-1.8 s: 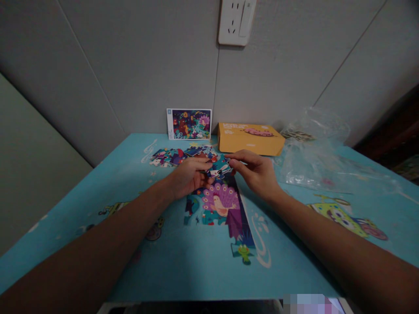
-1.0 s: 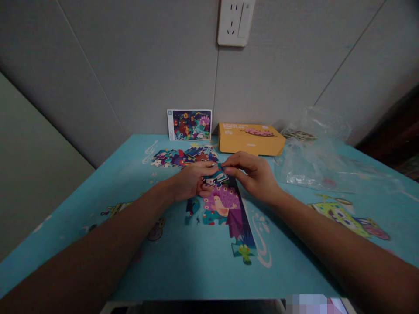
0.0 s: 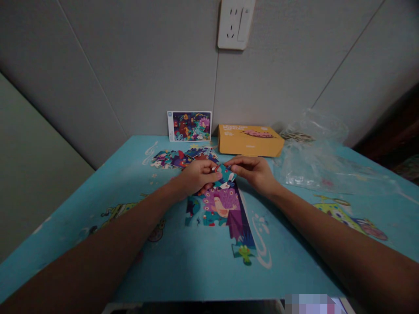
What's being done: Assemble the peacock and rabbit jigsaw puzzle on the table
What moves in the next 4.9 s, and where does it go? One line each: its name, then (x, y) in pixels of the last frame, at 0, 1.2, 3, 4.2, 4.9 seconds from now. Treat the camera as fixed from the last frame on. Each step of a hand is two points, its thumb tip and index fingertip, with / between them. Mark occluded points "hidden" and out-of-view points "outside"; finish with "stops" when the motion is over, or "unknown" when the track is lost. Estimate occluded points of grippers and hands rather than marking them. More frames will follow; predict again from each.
teal puzzle piece with white rabbit ears: (225, 177) (239, 158) hidden hidden hidden
reddish-brown puzzle piece: hidden hidden (194, 157) (221, 161) (233, 157)
left hand: (225, 177)/(217, 177) (206, 154)/(203, 161) (198, 154)/(199, 153) (201, 156)/(207, 148) (199, 163)/(202, 160)
right hand: (229, 169)/(224, 167) (246, 150)/(244, 157) unknown

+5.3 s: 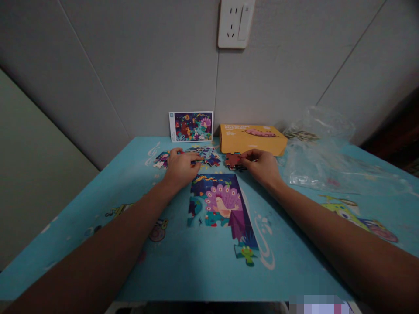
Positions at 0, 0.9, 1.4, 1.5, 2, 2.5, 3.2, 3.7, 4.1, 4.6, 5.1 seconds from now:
navy puzzle piece with green patch: hidden hidden hidden hidden (213, 157) (224, 161) (219, 165) (219, 164) (234, 159) stops
left hand: (199, 162)/(203, 161) (180, 163)/(185, 151) (203, 166)/(206, 167) (205, 169)/(210, 168) (211, 164)/(220, 158) (215, 170)/(225, 167) (220, 177)/(219, 157) (219, 177)/(218, 159) (179, 158)/(173, 151) (168, 168)/(164, 161) (177, 158)/(175, 146)
right hand: (244, 160)/(240, 159) (246, 163)/(240, 162) (249, 164)/(241, 159) (249, 163)/(241, 157) (228, 162)/(231, 164) (231, 160)/(233, 168) (228, 167)/(228, 170) (230, 164)/(230, 169) (244, 155)/(244, 163) (245, 154)/(244, 158) (244, 156)/(243, 159)

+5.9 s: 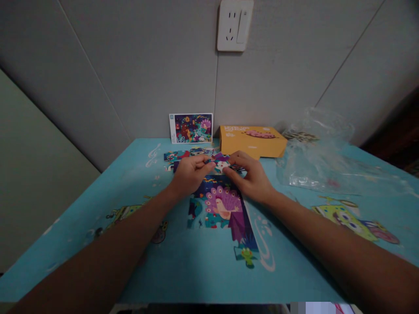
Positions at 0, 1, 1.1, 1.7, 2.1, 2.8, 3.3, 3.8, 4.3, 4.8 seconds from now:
purple and teal puzzle piece with white rabbit body: (219, 165) (221, 168) (221, 168) (220, 169) (222, 187) (217, 195) (217, 173) (215, 172) (215, 174) (217, 179)
left hand: (215, 165)/(212, 170) (214, 168)/(218, 161) (214, 169)/(218, 161) (213, 169)/(219, 164) (215, 182)/(220, 180) (215, 187)/(213, 190) (209, 167)/(208, 174) (209, 165)/(206, 170) (212, 168)/(208, 172) (214, 173)/(212, 172)
right hand: (225, 168)/(225, 170) (228, 164)/(233, 172) (228, 164)/(232, 173) (227, 165)/(229, 171) (222, 179)/(220, 174) (218, 190)/(224, 192) (225, 175)/(222, 171) (223, 176)/(221, 172) (224, 178)/(224, 176) (225, 182)/(225, 181)

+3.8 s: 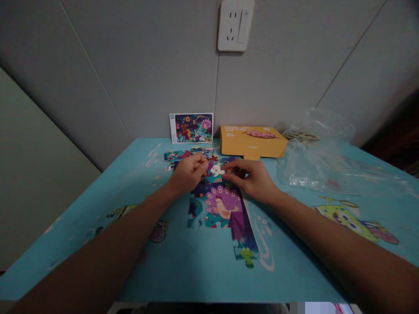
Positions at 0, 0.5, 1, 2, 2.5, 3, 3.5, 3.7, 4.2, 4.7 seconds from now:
purple and teal puzzle piece with white rabbit body: (215, 172) (215, 173) (217, 178) (224, 244) (224, 245) (224, 245) (224, 245) (222, 244) (222, 241) (224, 239)
left hand: (209, 165)/(206, 170) (212, 167)/(208, 171) (214, 173)/(212, 171) (222, 202)/(218, 206) (220, 204)/(218, 206) (218, 204)/(216, 204) stops
right hand: (223, 176)/(221, 172) (224, 178)/(224, 176) (225, 182)/(225, 180) (228, 236)/(249, 234) (228, 238)/(246, 227) (225, 238)/(227, 230) (229, 247)/(215, 228) (233, 260)/(214, 231) (234, 262)/(217, 232) (232, 258)/(229, 236)

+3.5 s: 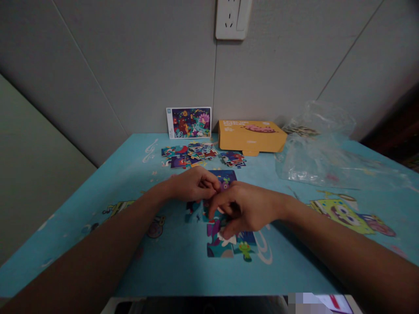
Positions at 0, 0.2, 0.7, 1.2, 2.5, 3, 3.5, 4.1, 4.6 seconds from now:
purple and teal puzzle piece with white rabbit body: (221, 240) (220, 239) (219, 236) (222, 234) (233, 157) (234, 153) hidden hidden hidden
purple puzzle piece with red-orange figure: (181, 161) (181, 161) (181, 161) (181, 161) hidden hidden (218, 168) (219, 170) (236, 154)
left hand: (215, 199)/(215, 199) (216, 200)/(216, 199) (215, 199)/(216, 199) (214, 197)/(216, 198) (183, 161)/(175, 158) (184, 154)/(179, 149) (211, 166)/(216, 159) (213, 165)/(218, 160) (182, 159)/(177, 147)
right hand: (227, 242)/(212, 223) (231, 254)/(211, 226) (232, 257)/(215, 227) (229, 253)/(227, 230) (237, 153)/(237, 152) (239, 157)/(237, 152) (227, 163)/(230, 175) (225, 165)/(232, 174) (242, 152)/(245, 163)

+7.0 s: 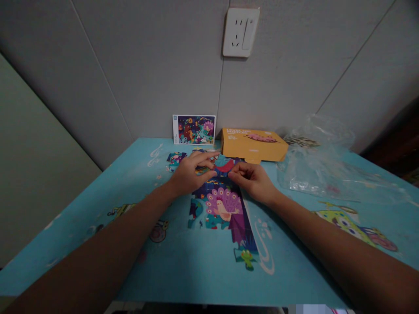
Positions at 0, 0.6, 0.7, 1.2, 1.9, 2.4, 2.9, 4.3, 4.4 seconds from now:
pink and teal puzzle piece: (225, 165) (225, 170) (225, 171) (225, 171) (236, 157) (234, 162) (233, 162) hidden hidden
dark indigo puzzle piece: hidden hidden hidden hidden hidden (192, 163) (190, 162) (219, 173) (219, 173)
left hand: (215, 172)/(220, 159) (219, 180)/(218, 168) (219, 182)/(218, 169) (219, 182)/(217, 171) (196, 158)/(196, 152) (202, 169)/(193, 162) (199, 165)/(189, 159) (211, 168)/(219, 164) (210, 168)/(219, 164)
right hand: (228, 174)/(233, 181) (229, 177)/(238, 187) (229, 178)/(240, 189) (228, 179)/(237, 190) (240, 161)/(244, 172) (242, 157)/(244, 173) (240, 158)/(245, 174) (224, 176)/(232, 186) (224, 176)/(232, 186)

